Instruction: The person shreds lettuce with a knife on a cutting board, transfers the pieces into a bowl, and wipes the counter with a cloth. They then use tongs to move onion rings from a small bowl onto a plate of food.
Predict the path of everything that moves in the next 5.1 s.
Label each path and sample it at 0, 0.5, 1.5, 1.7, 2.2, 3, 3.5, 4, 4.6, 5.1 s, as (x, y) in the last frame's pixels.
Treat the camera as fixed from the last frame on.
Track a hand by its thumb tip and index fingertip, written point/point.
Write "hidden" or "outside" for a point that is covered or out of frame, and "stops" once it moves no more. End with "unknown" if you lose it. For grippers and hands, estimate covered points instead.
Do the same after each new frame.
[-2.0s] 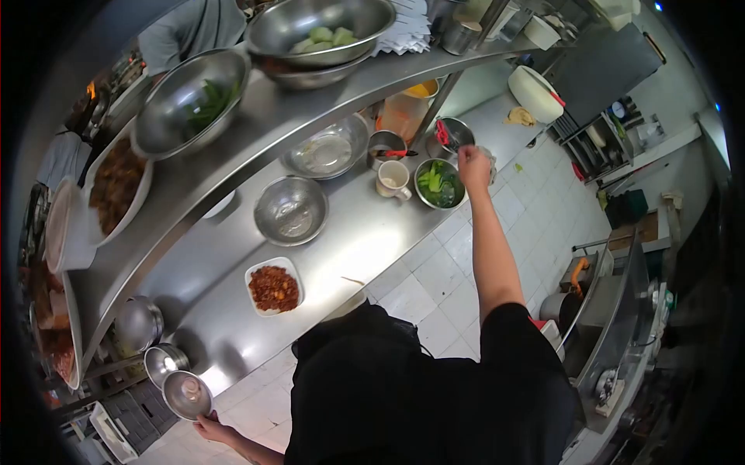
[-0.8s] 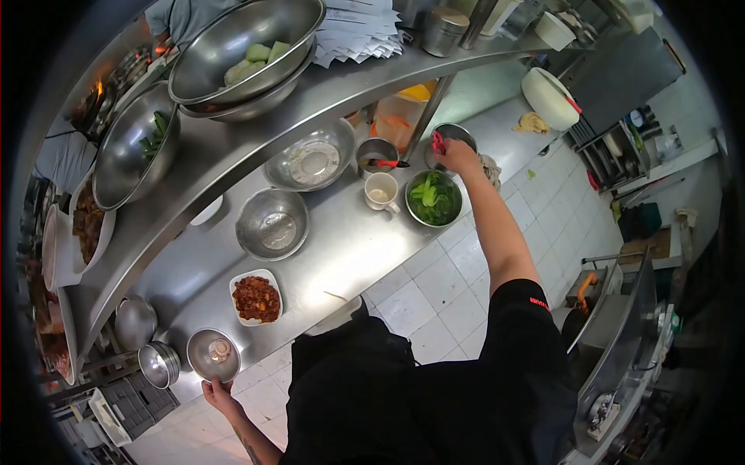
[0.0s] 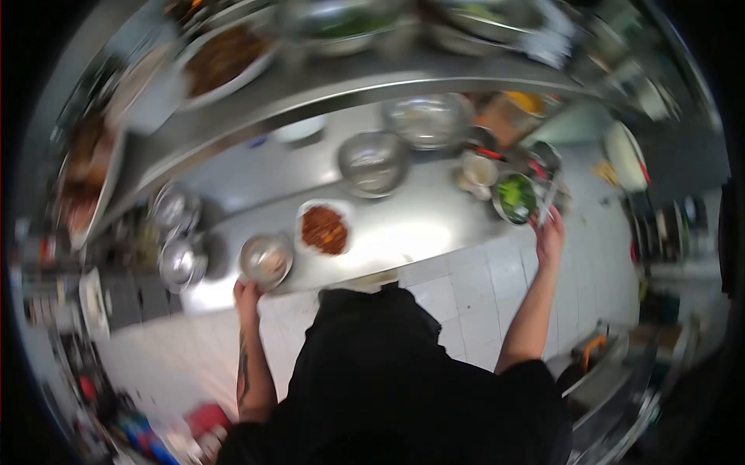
small steel bowl: (265, 260) (270, 253) (276, 256) (283, 255) (276, 246) (277, 249) (286, 246) (282, 249) (279, 253) (277, 254)
metal tongs: (547, 203) (367, 240) (331, 237) (346, 234) (321, 251) (341, 246) (315, 247) (343, 228) (339, 234) (334, 234)
onion ring: hidden hidden (308, 233) (325, 234) (320, 233) (320, 233) (320, 233) (320, 233) hidden hidden
onion ring: hidden hidden hidden hidden hidden (285, 249) (290, 244) (322, 223) (314, 230) (307, 238)
cluster of onion rings: (270, 263) (274, 254) (275, 260) (282, 258) (272, 247) (269, 253) (278, 248) (275, 254) stops
left hand: (253, 276)/(252, 269) (260, 268)/(259, 272) (264, 273)/(262, 277) (269, 269)/(266, 274) (262, 263)/(260, 267) (267, 267)/(265, 270) (273, 267)/(269, 270) (271, 266)/(269, 270) (269, 270)/(268, 274) (268, 272)/(266, 277)
right hand: (543, 209)/(544, 200) (373, 251)/(365, 253) (340, 247)/(340, 235) (352, 244)/(355, 232) (334, 257)/(334, 243) (336, 251)/(340, 238) (324, 254)/(324, 242) (347, 234)/(352, 224) (345, 240)/(346, 230) (337, 240)/(342, 234)

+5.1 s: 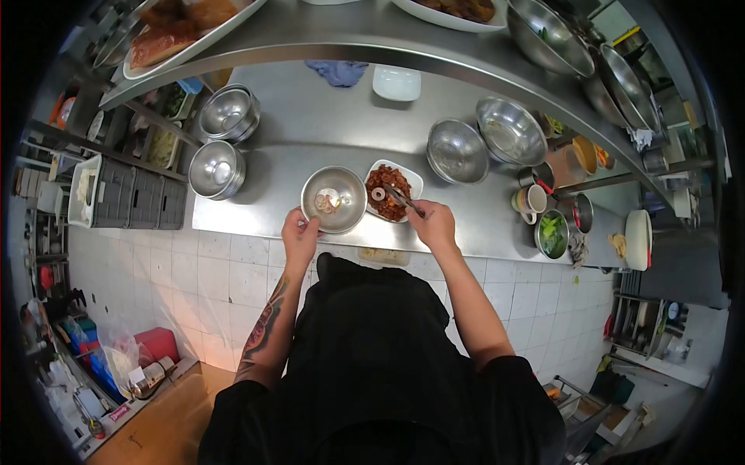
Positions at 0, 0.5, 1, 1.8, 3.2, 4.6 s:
small steel bowl: (334, 199) (328, 205) (335, 202) (357, 192) (367, 176) (214, 168)
metal tongs: (405, 201) (403, 208) (417, 204) (385, 208) (411, 201) (422, 219)
cluster of onion rings: (326, 201) (320, 207) (327, 204) (346, 189) (407, 195) (404, 185)
left hand: (316, 214)/(312, 218) (310, 220)/(308, 220) (317, 219)/(316, 215) (332, 205)/(328, 206) (337, 185)/(336, 186) (331, 229)/(330, 225)
right hand: (407, 208)/(411, 204) (404, 213)/(407, 205) (413, 214)/(419, 202) (398, 219)/(403, 208) (407, 204)/(413, 187) (425, 227)/(427, 216)

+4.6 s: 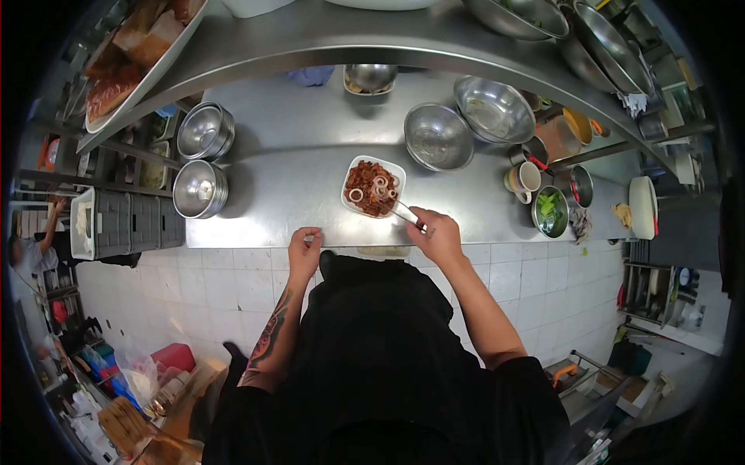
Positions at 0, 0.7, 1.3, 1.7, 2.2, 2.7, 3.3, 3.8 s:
metal tongs: (405, 213) (409, 192) (404, 199) (407, 185) (399, 196) (412, 190) (412, 201) (404, 221)
right hand: (410, 221)/(411, 210) (409, 204)/(413, 193) (408, 208)/(412, 204) (421, 194)/(423, 189) (407, 205)/(410, 196) (417, 199)/(419, 196) (418, 209)/(422, 205) (414, 229)/(418, 225)

